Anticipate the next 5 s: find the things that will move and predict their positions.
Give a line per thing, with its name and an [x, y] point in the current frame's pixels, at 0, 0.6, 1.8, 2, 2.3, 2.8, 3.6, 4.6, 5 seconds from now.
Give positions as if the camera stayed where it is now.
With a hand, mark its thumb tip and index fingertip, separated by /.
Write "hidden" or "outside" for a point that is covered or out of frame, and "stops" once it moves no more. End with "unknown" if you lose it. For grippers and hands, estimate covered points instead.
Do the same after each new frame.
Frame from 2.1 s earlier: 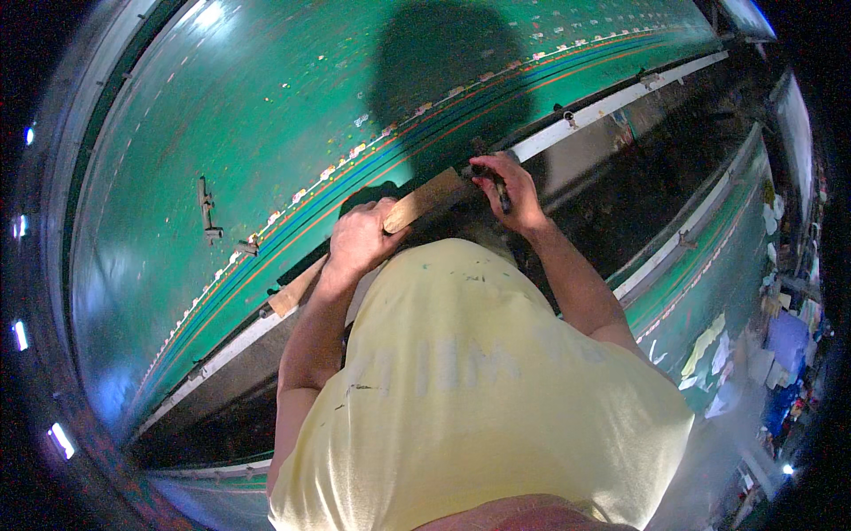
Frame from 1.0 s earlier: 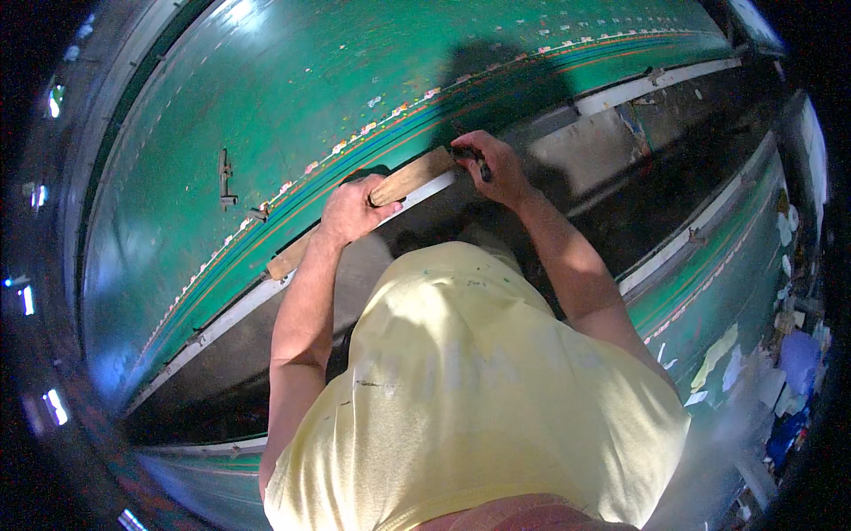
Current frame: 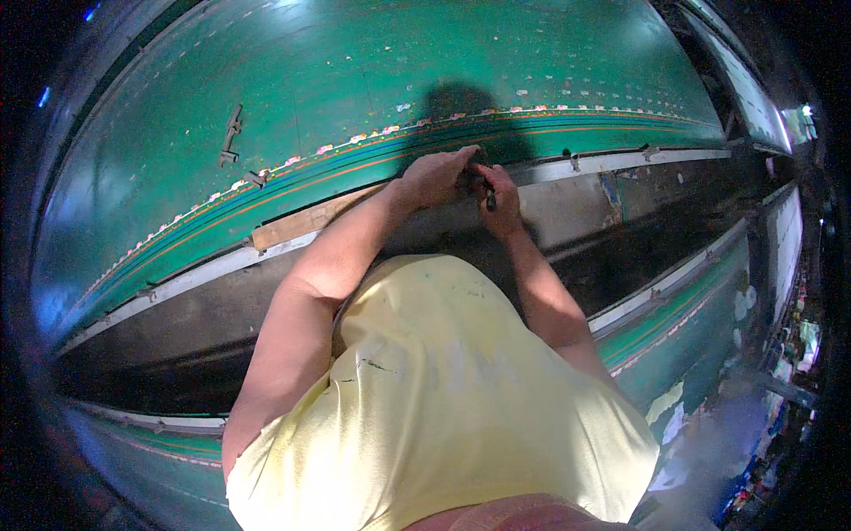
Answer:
Y-shaped socket wrench: [485, 189] [485, 217] [465, 206] stops
metal rail stop: [472, 167] hidden [460, 186] stops
left hand: [464, 187]/[473, 149] [453, 184]/[469, 164] [442, 179]/[457, 167] stops
right hand: [479, 183]/[475, 164] [476, 216]/[488, 192] [456, 217]/[465, 202] [454, 212]/[464, 198] [453, 203]/[438, 207] [461, 212]/[465, 203] [459, 208]/[463, 206] stops

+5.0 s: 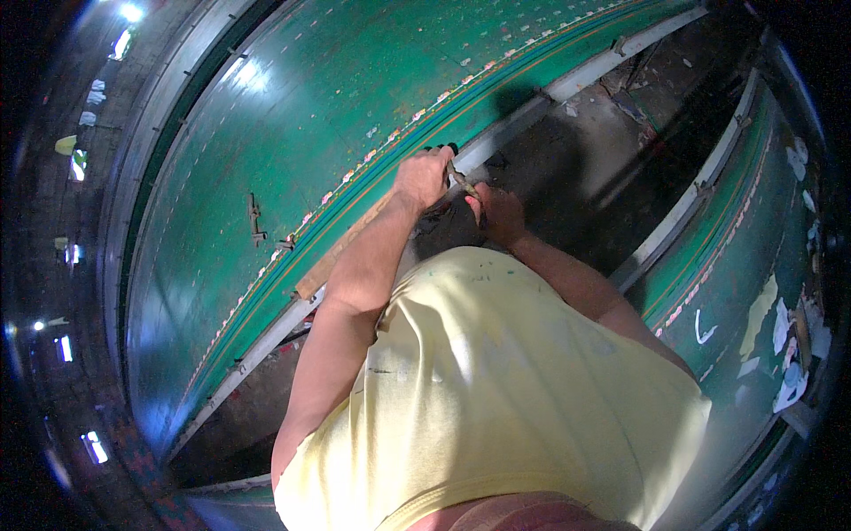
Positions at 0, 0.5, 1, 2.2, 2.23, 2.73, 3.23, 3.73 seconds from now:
wooden stick: [358, 230] [360, 231] [360, 231] [371, 228] [371, 227] [355, 217] [328, 204] [337, 206]
Y-shaped socket wrench: [472, 191] [470, 189] [473, 190] [468, 177] [472, 178] [507, 137] [404, 107] [405, 110]
left hand: [440, 175]/[447, 159] [440, 177]/[446, 161] [441, 181]/[445, 165] [443, 198]/[421, 184] [443, 199]/[421, 186] [409, 182]/[392, 160] [352, 177]/[330, 158] [359, 172]/[340, 155]
right hand: [467, 197]/[476, 194] [469, 205]/[478, 199] [465, 198]/[471, 199] [474, 174]/[475, 176] [469, 180]/[471, 180] [502, 148]/[495, 122] [442, 117]/[423, 109] [518, 213]/[516, 217]

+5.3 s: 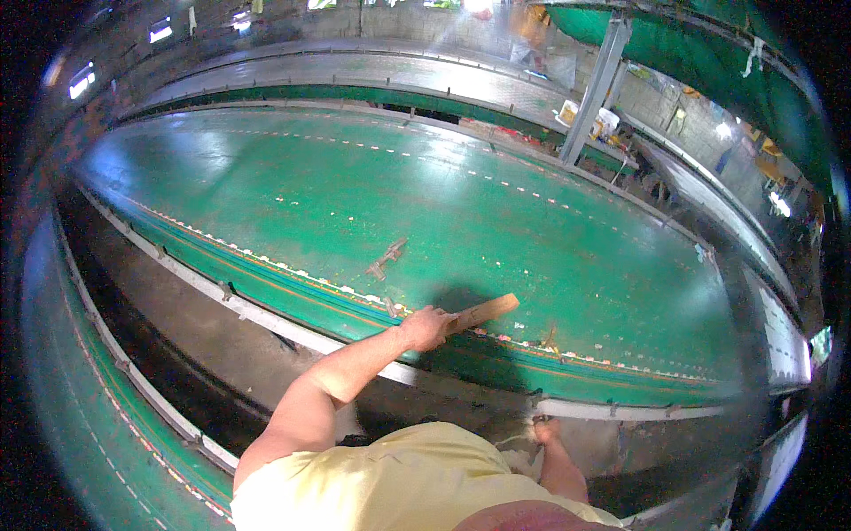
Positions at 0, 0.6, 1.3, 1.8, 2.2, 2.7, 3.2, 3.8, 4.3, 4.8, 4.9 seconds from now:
wooden stick: [436, 328] [455, 328] [362, 280] [512, 296] [559, 309] [587, 311] [587, 311] [580, 311] [581, 310] [569, 305] [573, 302]
Y-shaped socket wrench: [548, 344] [548, 344] [548, 344] [548, 344] [601, 352] [644, 436] [626, 409] [634, 414] [627, 409] [633, 412] [622, 411]
metal rail stop: [400, 244] [400, 244] [400, 244] [538, 259] [605, 289] [607, 287] [607, 287] [607, 287] [610, 286] stops
metal rail stop: [390, 255] [390, 255] [390, 255] [535, 279] [587, 301] [600, 303] [600, 303] [600, 303] [601, 304] stops
metal rail stop: [376, 271] [376, 271] [376, 271] [533, 295] [569, 317] [600, 328] [600, 328] [600, 328] [603, 328] [610, 329] [610, 329]
metal rail stop: [391, 307] [391, 307] [391, 307] [518, 327] [548, 339] [582, 343] [582, 343] [582, 343] [589, 343] [601, 343] [601, 343]
left hand: [441, 341]/[453, 314] [461, 338]/[473, 317] [370, 273]/[356, 275] [520, 295]/[504, 290] [564, 317]/[553, 306] [599, 394]/[618, 383] [595, 414]/[599, 410] [574, 333]/[579, 311] [573, 333]/[579, 308] [564, 309]/[563, 301] [565, 307]/[566, 300]
right hand: [533, 413]/[539, 410] [558, 426]/[561, 425] [579, 449]/[581, 442] [560, 372]/[563, 352] [588, 367]/[587, 352] [625, 443]/[622, 434] [602, 419]/[610, 405] [616, 417]/[618, 412] [608, 412]/[615, 411] [611, 413]/[616, 409] [604, 415]/[610, 410]

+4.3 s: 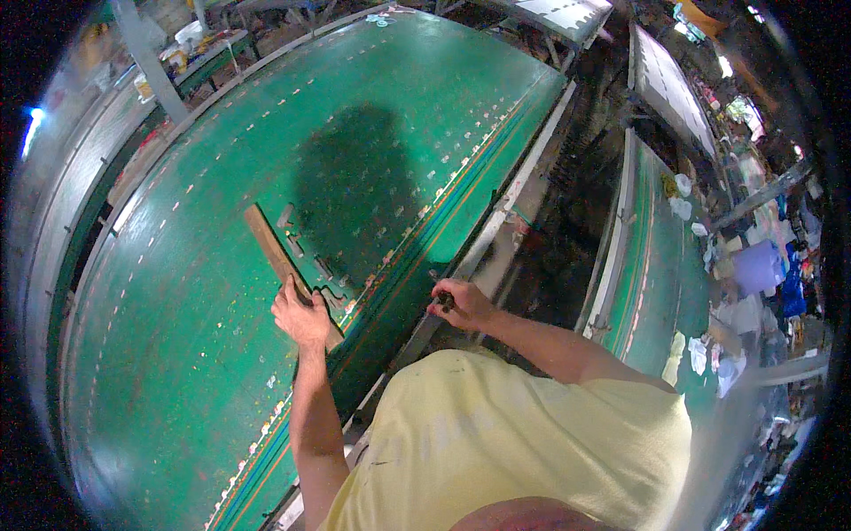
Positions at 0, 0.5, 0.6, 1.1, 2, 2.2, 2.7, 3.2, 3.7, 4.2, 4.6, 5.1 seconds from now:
wooden stick: [291, 276] [281, 284] [275, 288] [301, 287] [430, 314] [431, 317] [410, 329] stops
Y-shaped socket wrench: [443, 296] [453, 288] [440, 304] [432, 303] [432, 192] stops
metal rail stop: hidden hidden hidden [408, 322] [400, 234] [398, 236] [468, 229] [469, 249] stops
left hand: [315, 294]/[289, 276] [281, 297]/[275, 284] [274, 307]/[272, 289] [324, 302]/[300, 293] [446, 316]/[423, 303] [444, 318]/[422, 304] [424, 338]/[402, 322] [421, 341]/[402, 322] [418, 343]/[400, 322] [419, 345]/[403, 322] [419, 346]/[404, 321] [439, 312]/[420, 281]
right hand: [432, 307]/[437, 296] [435, 306]/[436, 296] [431, 318]/[431, 307] [433, 330]/[427, 321] [426, 199]/[408, 189] [411, 234]/[401, 226] [466, 235]/[460, 223] [471, 253]/[462, 242] stops

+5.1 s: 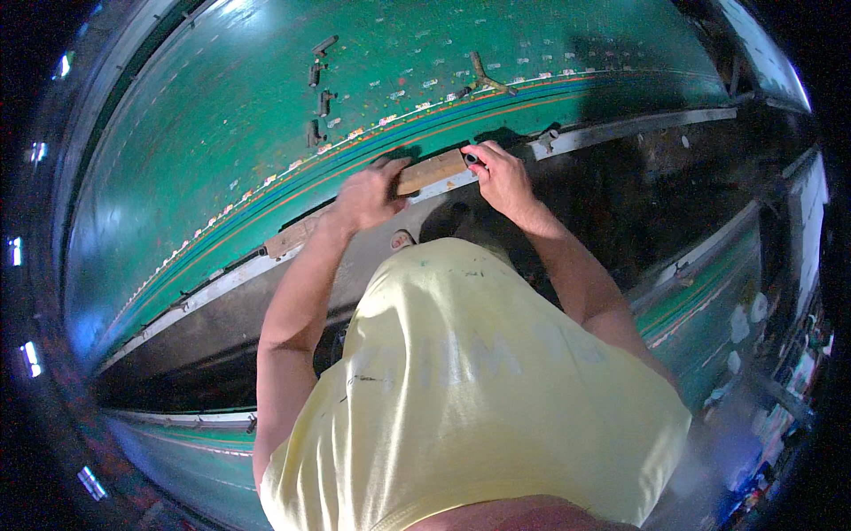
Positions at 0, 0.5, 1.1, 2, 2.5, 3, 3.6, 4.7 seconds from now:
Y-shaped socket wrench: [481, 80] [481, 80] [481, 80] [524, 110] [496, 175] [495, 182] [484, 193] [490, 212]
left hand: [405, 202]/[406, 160] [469, 169]/[479, 147] [468, 174]/[479, 146] [456, 178]/[470, 131] [454, 177]/[466, 122] [455, 177]/[478, 136] [458, 179]/[473, 154] [459, 180]/[476, 151]
right hand: [474, 166]/[467, 148] [472, 173]/[470, 174] [482, 169]/[486, 162] [512, 117]/[508, 103] [485, 183]/[489, 182] [487, 185]/[484, 174] [485, 198]/[487, 186] [485, 205]/[477, 208]

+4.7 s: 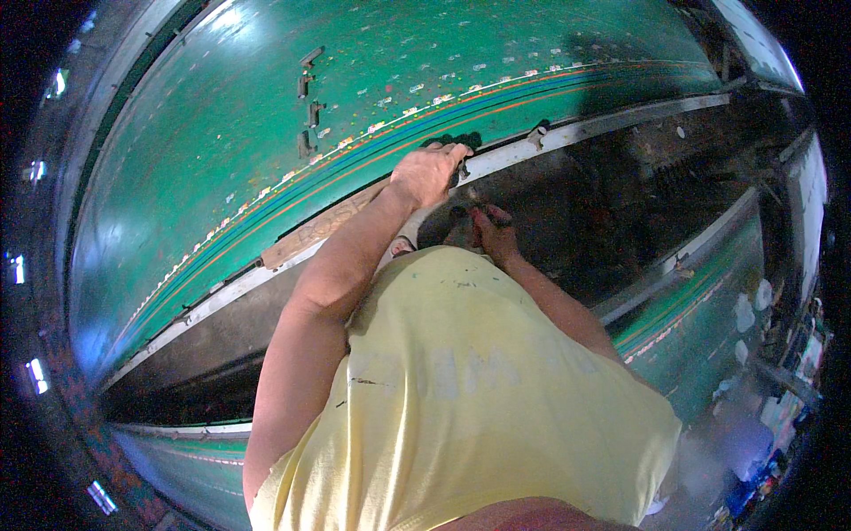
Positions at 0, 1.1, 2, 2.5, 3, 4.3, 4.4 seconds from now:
Y-shaped socket wrench: [483, 214] [471, 200] [499, 193] [528, 192] [545, 194] [472, 202] [472, 203]
left hand: [450, 184]/[465, 154] [444, 187]/[457, 163] [441, 185]/[451, 138] [429, 170]/[439, 126] [426, 169]/[431, 126] [445, 189]/[460, 165] [445, 190]/[459, 165]
right hand: [477, 207]/[470, 211] [472, 194]/[465, 203] [484, 191]/[486, 193] [522, 184]/[520, 184] [531, 180]/[528, 185] [466, 208]/[471, 205] [465, 207]/[470, 205]

